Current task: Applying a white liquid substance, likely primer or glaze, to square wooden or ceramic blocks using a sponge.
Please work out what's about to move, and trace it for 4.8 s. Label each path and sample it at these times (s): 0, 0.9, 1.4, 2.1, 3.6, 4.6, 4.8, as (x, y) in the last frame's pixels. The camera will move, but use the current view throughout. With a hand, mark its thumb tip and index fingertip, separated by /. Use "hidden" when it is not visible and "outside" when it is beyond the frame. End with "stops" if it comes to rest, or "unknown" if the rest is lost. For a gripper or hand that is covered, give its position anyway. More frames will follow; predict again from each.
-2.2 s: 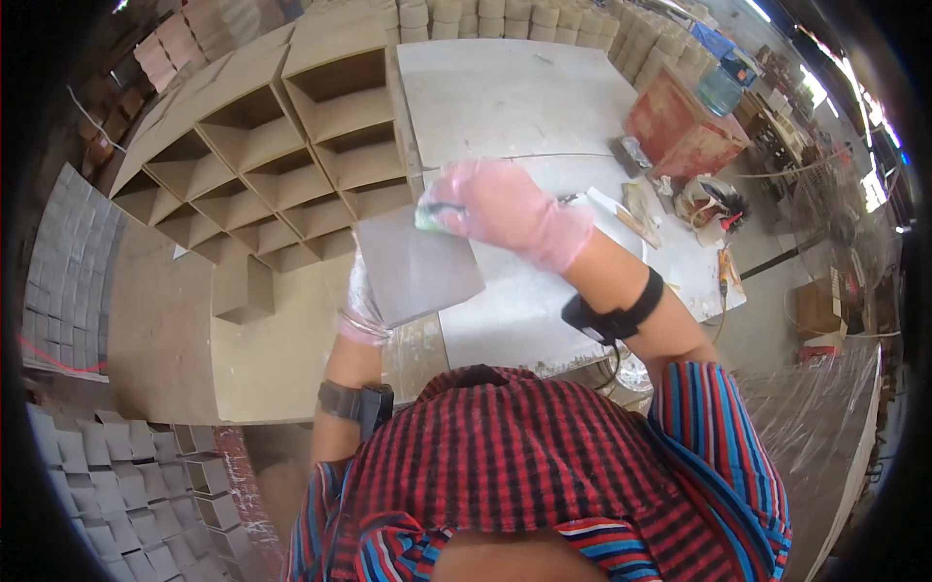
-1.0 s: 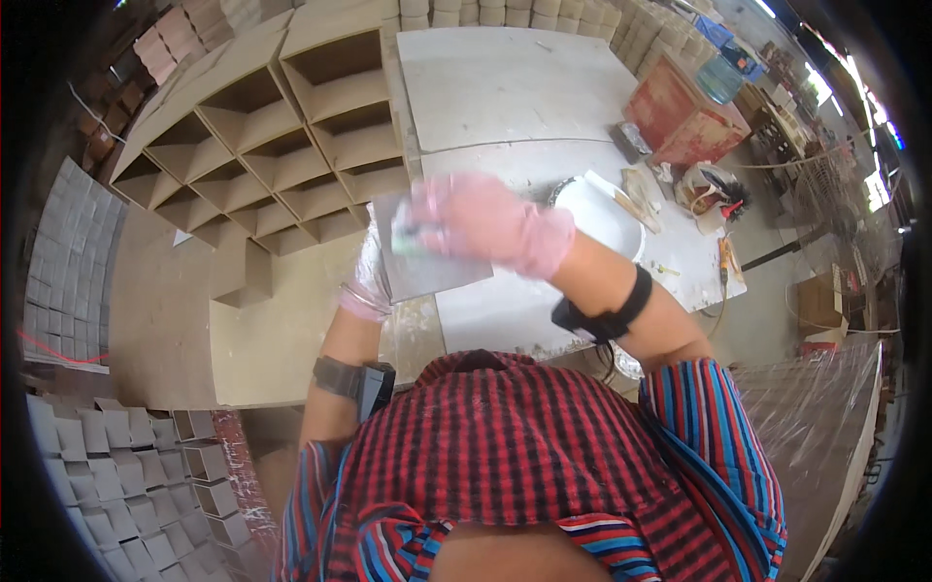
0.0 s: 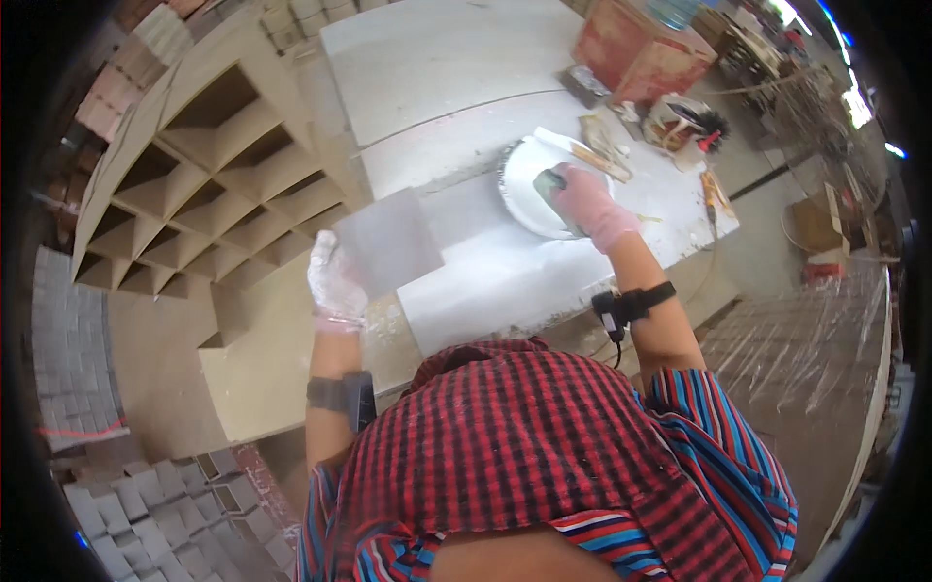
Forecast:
square wooden box coated white: (384, 244) (394, 289) (382, 268) (350, 234) (355, 251) (351, 252) (330, 255)
green sponge: (556, 196) (553, 197) (584, 194) (381, 246) (323, 267) (318, 172) (309, 262)
left hand: (315, 232)/(352, 217) (342, 291)/(363, 275) (353, 278)/(369, 257) (319, 236)/(344, 210) (328, 234)/(360, 212) (322, 242)/(345, 221) (302, 247)/(329, 224)
right hand: (552, 187)/(557, 177) (556, 194)/(552, 190) (587, 171)/(570, 172) (404, 245)/(393, 236) (345, 265)/(333, 253) (325, 205)/(332, 199) (331, 257)/(316, 245)

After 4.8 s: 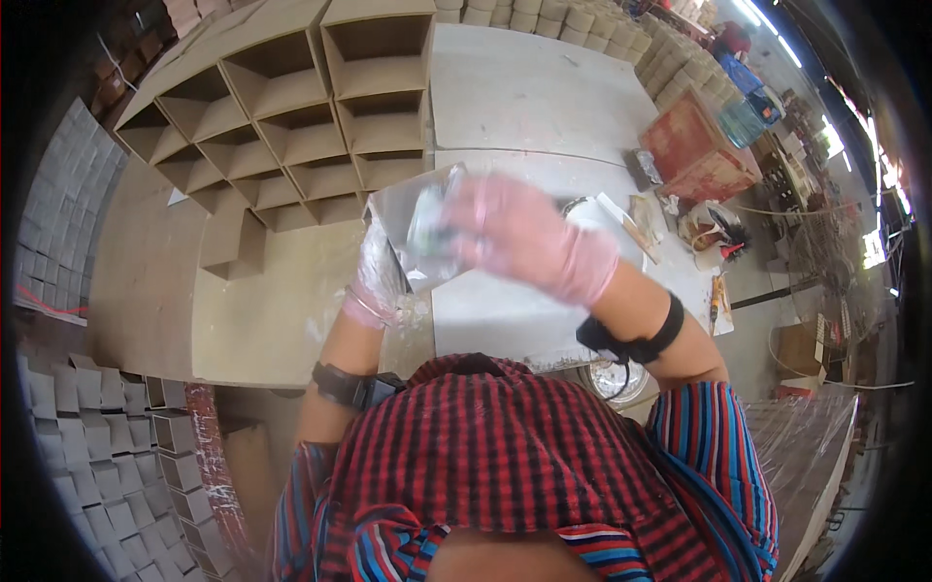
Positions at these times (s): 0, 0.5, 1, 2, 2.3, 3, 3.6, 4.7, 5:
square wooden box coated white: (417, 228) (449, 242) (435, 233) (430, 240) (431, 241) (451, 249) (459, 256) (437, 253) (430, 248)
green sponge: (430, 223) (401, 182) (443, 180) (465, 206) (461, 243) (459, 149) (430, 177) (470, 215) (451, 270)
left hand: (393, 209)/(427, 200) (413, 201)/(446, 195) (404, 188)/(445, 187) (396, 204)/(424, 196) (471, 267)/(465, 219) (408, 221)/(437, 214) (415, 214)/(451, 214) (396, 212)/(432, 209) (397, 209)/(439, 207)
right hand: (456, 227)/(442, 210) (426, 197)/(409, 181) (463, 208)/(449, 190) (481, 229)/(465, 213) (481, 261)/(467, 246) (465, 161)/(460, 141) (438, 190)/(428, 175) (480, 244)/(462, 226) (468, 281)/(450, 262)

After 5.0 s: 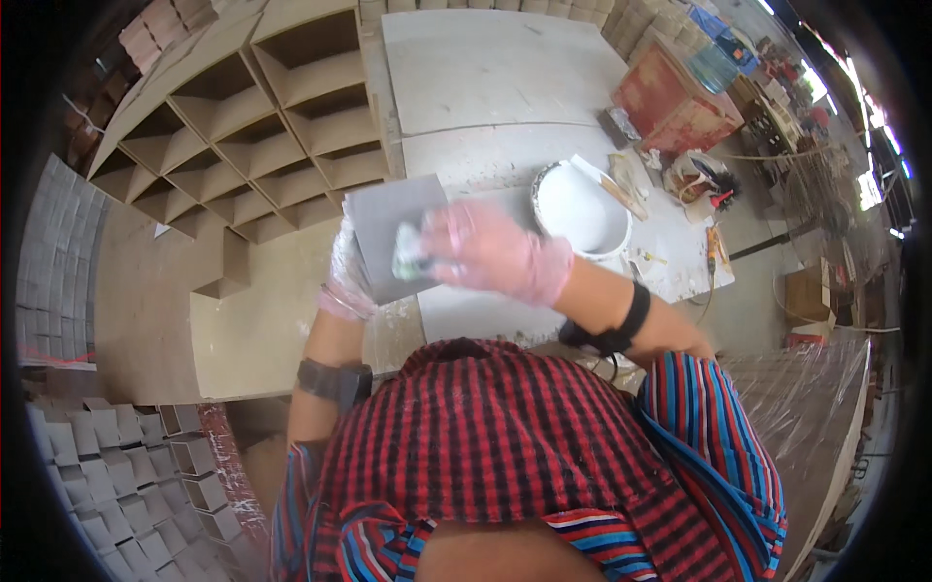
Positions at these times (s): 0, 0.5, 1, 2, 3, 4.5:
square wooden box coated white: (396, 236) (382, 228) (414, 244) (423, 223) (384, 216) (395, 214)
green sponge: (411, 253) (504, 201) (379, 237) (409, 188) (427, 225) (400, 153)
left hand: (357, 202)/(399, 193) (337, 220)/(361, 199) (390, 217)/(415, 203) (367, 188)/(410, 176) (354, 196)/(382, 184) (361, 193)/(382, 173)
right hand: (429, 262)/(408, 246) (506, 172)/(503, 161) (405, 244)/(381, 230) (422, 196)/(418, 182) (433, 229)/(421, 218) (402, 174)/(402, 161)

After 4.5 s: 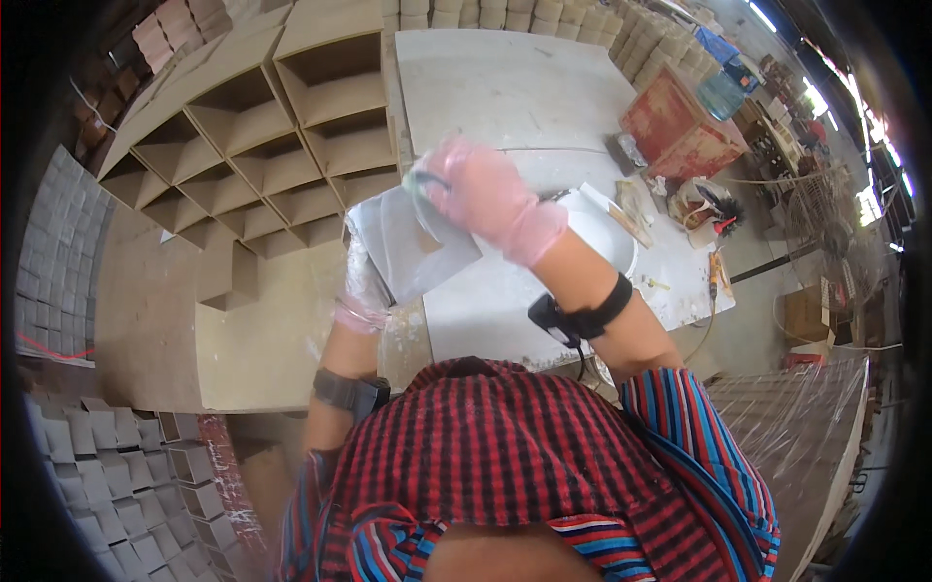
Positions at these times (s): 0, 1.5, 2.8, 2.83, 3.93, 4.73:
square wooden box coated white: (412, 242) (435, 274) (406, 250) (404, 250) (389, 239) (375, 240)
green sponge: (421, 182) (367, 247) (398, 319) (400, 321) (451, 232) (471, 208)
left hand: (380, 219)/(400, 199) (391, 238)/(417, 227) (361, 219)/(399, 214) (357, 219)/(394, 213) (347, 217)/(378, 204) (328, 229)/(357, 205)
right hand: (423, 203)/(422, 189) (383, 245)/(373, 231) (411, 308)/(393, 296) (414, 313)/(394, 303) (464, 248)/(455, 228) (465, 190)/(460, 173)

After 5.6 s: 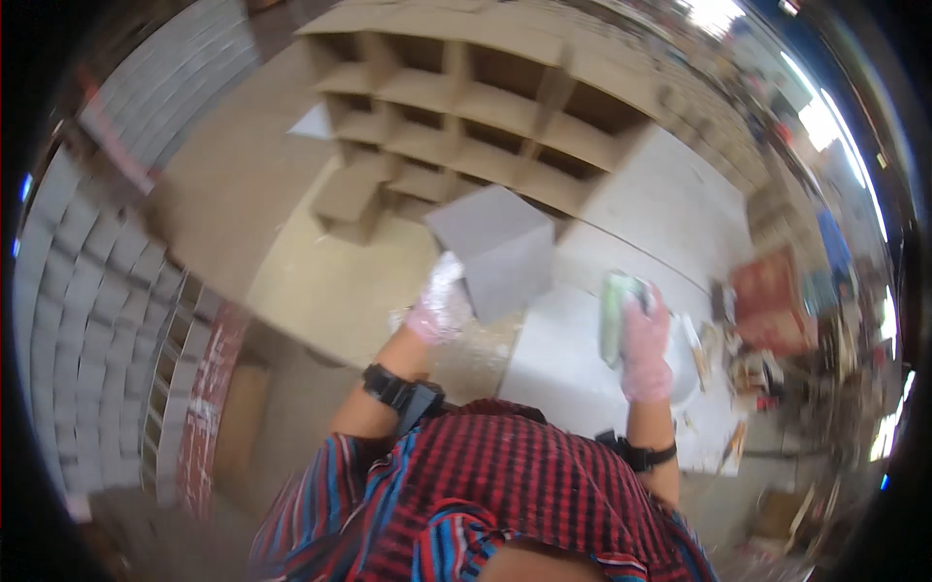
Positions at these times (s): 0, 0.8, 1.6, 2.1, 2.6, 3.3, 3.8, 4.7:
square wooden box coated white: (492, 250) (242, 453) (182, 310) (192, 294) (191, 296) (181, 291) stops
green sponge: (617, 316) (464, 336) (349, 332) (336, 336) (336, 334) (374, 357) (654, 376) (666, 378)
square brown wooden box: (349, 201) (349, 201) (349, 201) (349, 201) (349, 201) (355, 204) (375, 278) (564, 335)
left hand: (465, 251)/(487, 234) (215, 443)/(226, 427) (177, 291)/(186, 288) (184, 274)/(197, 281) (181, 273)/(185, 278) (332, 215)/(352, 224) (354, 284)/(359, 277) (540, 331)/(546, 329)
right hand: (626, 295)/(631, 279) (456, 317)/(450, 306) (346, 309)/(350, 304) (333, 314)/(340, 310) (333, 311)/(341, 307) (378, 342)/(390, 334) (650, 374)/(657, 375) (670, 368)/(671, 365)

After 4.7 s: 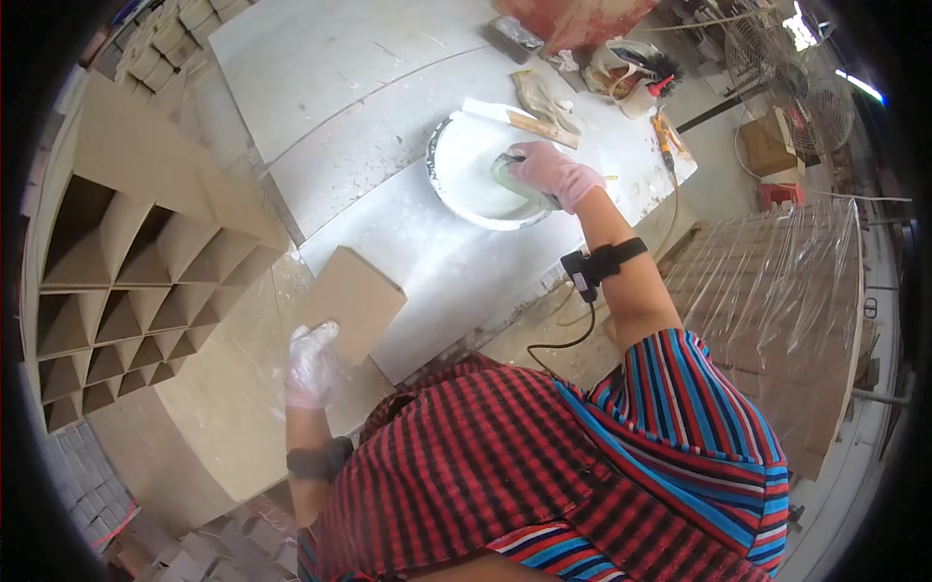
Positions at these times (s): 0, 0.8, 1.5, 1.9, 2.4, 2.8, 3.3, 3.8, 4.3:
green sponge: (517, 178) (471, 208) (323, 312) (302, 294) (322, 342) (331, 366) (275, 321) (319, 273) (331, 268)
square brown wooden box: (349, 303) (359, 291) (356, 304) (359, 293) stops
left hand: (331, 325)/(337, 311) (323, 314)/(324, 297) (302, 309)/(325, 290) (305, 307)/(329, 294) (304, 304)/(332, 302) (303, 301)/(329, 314) (306, 302)/(327, 288) (310, 300)/(335, 294) (318, 305)/(333, 301)
right hand: (508, 168)/(509, 159) (472, 185)/(452, 192) (342, 318)/(336, 311) (317, 303)/(311, 294) (321, 342)/(319, 328) (332, 359)/(327, 350) (296, 320)/(286, 318) (316, 274)/(308, 270) (340, 271)/(336, 261)

